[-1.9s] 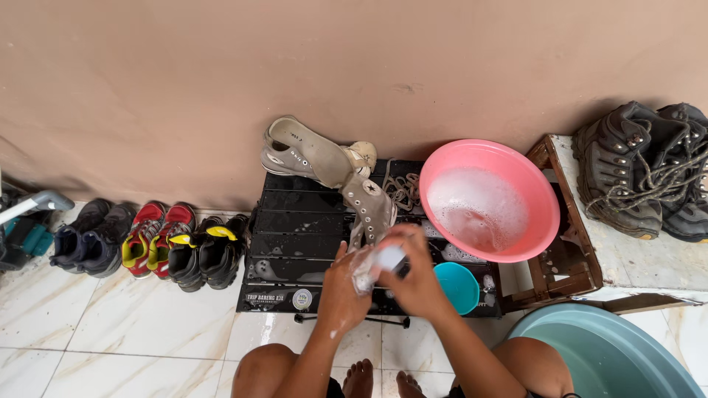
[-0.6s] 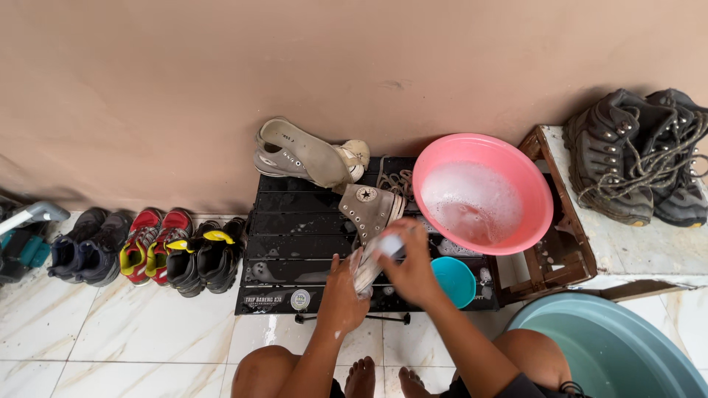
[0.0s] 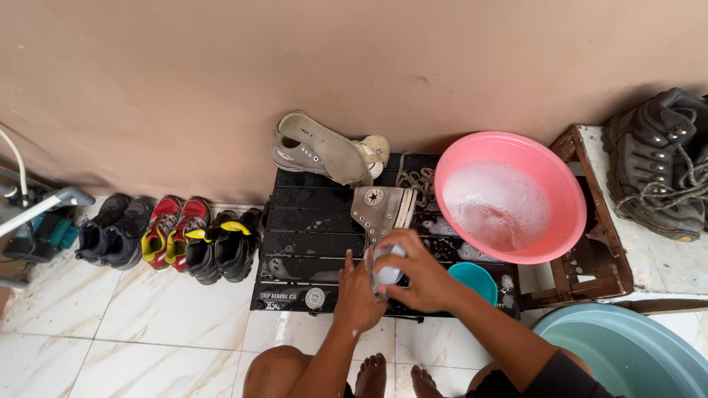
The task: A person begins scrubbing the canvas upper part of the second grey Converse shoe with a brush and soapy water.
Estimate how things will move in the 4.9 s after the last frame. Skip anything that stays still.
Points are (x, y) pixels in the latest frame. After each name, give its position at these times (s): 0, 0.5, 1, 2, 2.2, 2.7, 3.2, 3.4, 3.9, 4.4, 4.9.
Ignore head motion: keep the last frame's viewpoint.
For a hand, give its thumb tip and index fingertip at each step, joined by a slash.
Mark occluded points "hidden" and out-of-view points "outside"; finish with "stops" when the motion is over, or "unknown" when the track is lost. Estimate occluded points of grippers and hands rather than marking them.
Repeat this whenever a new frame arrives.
grey Converse high-top sneaker: (382, 230) (384, 231) (384, 230) (385, 232) (386, 234) (394, 225) (396, 238) (394, 211) (389, 237) stops
small pale blue-grey scrub brush: (389, 265) (393, 267) (387, 268) (396, 254) (409, 235) (391, 310) (352, 319) (386, 266) (414, 233) stops
left hand: (382, 284)/(373, 247) (394, 305)/(381, 239) (386, 302)/(388, 238) (384, 300)/(386, 238) (385, 301)/(390, 237) (380, 316)/(401, 245) (396, 315)/(408, 249) (394, 303)/(403, 253) (384, 305)/(390, 236) (381, 298)/(388, 233) (379, 295)/(388, 232)
right hand: (376, 288)/(376, 272) (379, 285)/(373, 268) (376, 286)/(369, 266) (385, 266)/(383, 249) (397, 245)/(402, 225) (398, 345)/(369, 300) (335, 316)/(333, 288) (373, 289)/(367, 263) (401, 247)/(402, 230) stops

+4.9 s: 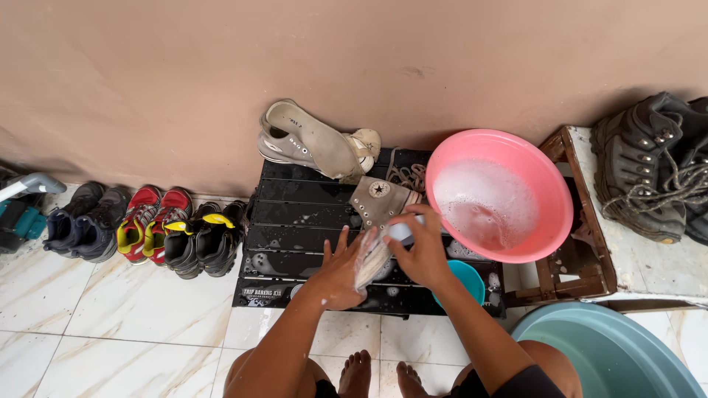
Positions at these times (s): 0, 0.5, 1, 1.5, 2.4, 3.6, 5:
grey Converse high-top sneaker: (376, 230) (377, 229) (376, 229) (367, 233) (373, 224) (370, 222) (359, 229)
small pale blue-grey scrub brush: (402, 231) (403, 230) (403, 233) (390, 235) (363, 270) (372, 257) (360, 258)
left hand: (365, 292)/(376, 229) (363, 288)/(372, 228) (361, 286)/(374, 228) (340, 291)/(358, 230) (330, 295)/(355, 241) (350, 292)/(362, 242) (338, 287)/(352, 235)
right hand: (388, 239)/(390, 224) (389, 239)/(394, 222) (390, 243)/(394, 227) (378, 247)/(379, 228) (344, 287)/(345, 268) (359, 270)/(359, 253) (351, 269)/(346, 251)

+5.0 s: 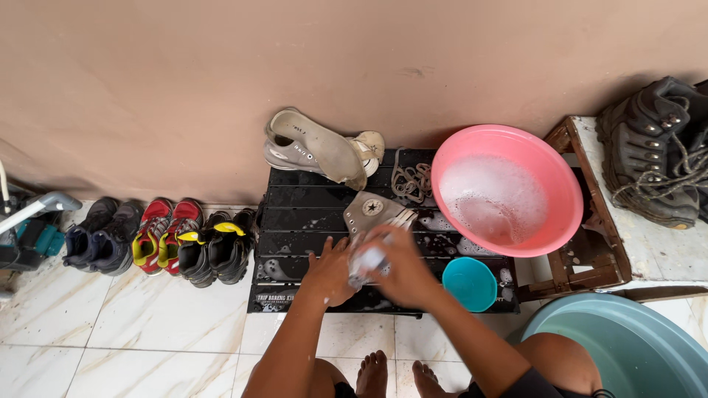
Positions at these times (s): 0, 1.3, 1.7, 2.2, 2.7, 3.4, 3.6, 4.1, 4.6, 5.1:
grey Converse high-top sneaker: (368, 230) (370, 238) (369, 232) (366, 232) (375, 239) (362, 257) (353, 258) (349, 257) (344, 258) (342, 258)
small pale blue-grey scrub brush: (372, 259) (394, 239) (379, 258) (387, 242) (426, 214) (480, 198) (408, 233) (406, 230) (399, 238) (392, 243)
left hand: (351, 288)/(362, 237) (355, 285)/(365, 235) (352, 286)/(367, 237) (353, 285)/(367, 236) (353, 288)/(371, 243) (346, 296)/(373, 247) (332, 294)/(362, 244) stops
right hand: (363, 270)/(357, 253) (386, 249)/(384, 234) (368, 264)/(365, 251) (378, 252)/(376, 239) (415, 220)/(417, 209) (466, 209)/(478, 195) (400, 245)/(402, 223) (398, 233)/(405, 222) (387, 244)/(393, 233) (374, 252)/(387, 235)

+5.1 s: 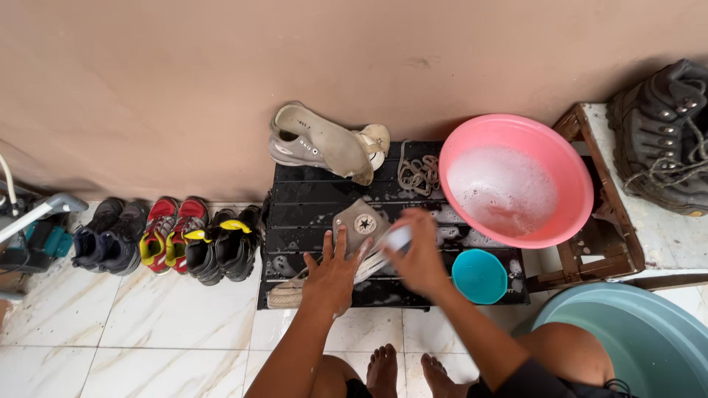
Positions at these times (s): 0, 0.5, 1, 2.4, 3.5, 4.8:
small pale blue-grey scrub brush: (398, 238) (406, 231) (404, 234) (373, 265) (410, 230) (480, 204)
left hand: (336, 291)/(369, 240) (335, 290)/(370, 239) (334, 291)/(369, 241) (339, 292)/(363, 240) (338, 308)/(348, 235) (374, 244)/(381, 221)
right hand: (380, 247)/(393, 230) (392, 239)/(405, 217) (391, 242)/(402, 220) (360, 278)/(360, 260) (397, 233)/(406, 221) (468, 216)/(476, 201)

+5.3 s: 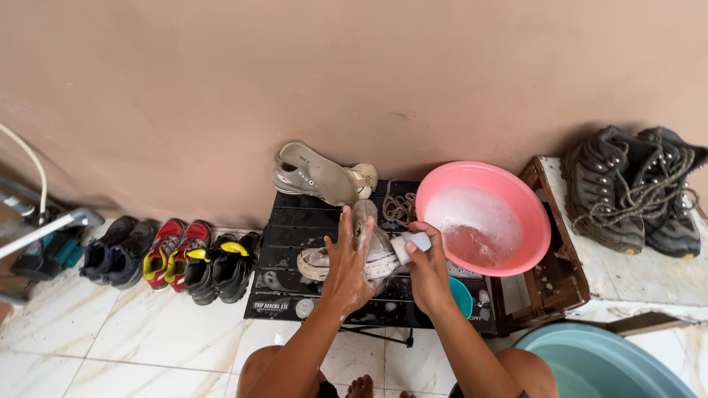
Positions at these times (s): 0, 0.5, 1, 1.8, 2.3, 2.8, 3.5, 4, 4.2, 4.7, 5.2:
small pale blue-grey scrub brush: (413, 244) (406, 254) (417, 251) (399, 274) (410, 263) (412, 260) (417, 260) (418, 254) (419, 257) (421, 267) (409, 279)
left hand: (378, 279)/(369, 216) (382, 270)/(388, 237) (380, 271)/(382, 236) (391, 264)/(388, 236) (391, 268)/(386, 234) (382, 280)/(391, 242) (385, 277)/(393, 240) (381, 280)/(388, 239) (384, 279)/(388, 239) (385, 279)/(394, 240) (391, 282)/(394, 238)
right hand: (408, 243)/(416, 225) (389, 259)/(404, 237) (404, 253)/(418, 232) (384, 284)/(391, 262) (396, 267)/(407, 251) (400, 262)/(407, 249) (403, 262)/(413, 251) (416, 253)/(416, 244) (414, 257)/(418, 244) (405, 265)/(425, 253) (393, 276)/(410, 264)

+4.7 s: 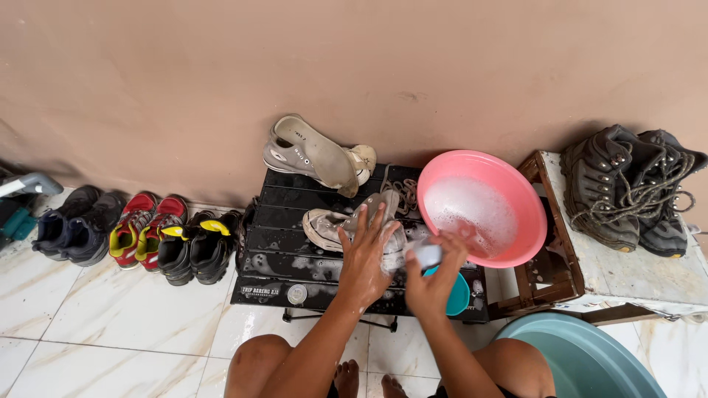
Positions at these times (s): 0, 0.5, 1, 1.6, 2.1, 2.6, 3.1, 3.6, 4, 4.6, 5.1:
grey Converse high-top sneaker: (354, 230) (354, 232) (363, 230) (368, 253) (367, 248) (352, 239) (353, 237) (336, 240) (331, 244) (345, 238) (339, 243)
small pale blue-grey scrub brush: (426, 254) (412, 266) (436, 244) (436, 229) (450, 233) (441, 217) (437, 218) (432, 218) (421, 226) (377, 264) (375, 269)
left hand: (384, 265)/(398, 225) (390, 268)/(399, 223) (382, 268)/(390, 224) (371, 316)/(383, 300) (390, 305)/(381, 251) (323, 264)/(338, 247) (345, 258)/(336, 246) (301, 232)/(303, 212) (351, 258)/(349, 212) (356, 289)/(365, 254) (366, 271)/(372, 243)
right hand: (409, 251)/(431, 240) (395, 262)/(414, 251) (424, 243)/(440, 232) (421, 229)/(434, 219) (440, 242)/(448, 231) (424, 222)/(436, 209) (422, 218)/(436, 210) (420, 221)/(433, 211) (406, 231)/(418, 219) (365, 282)/(372, 248) (359, 289)/(357, 264)

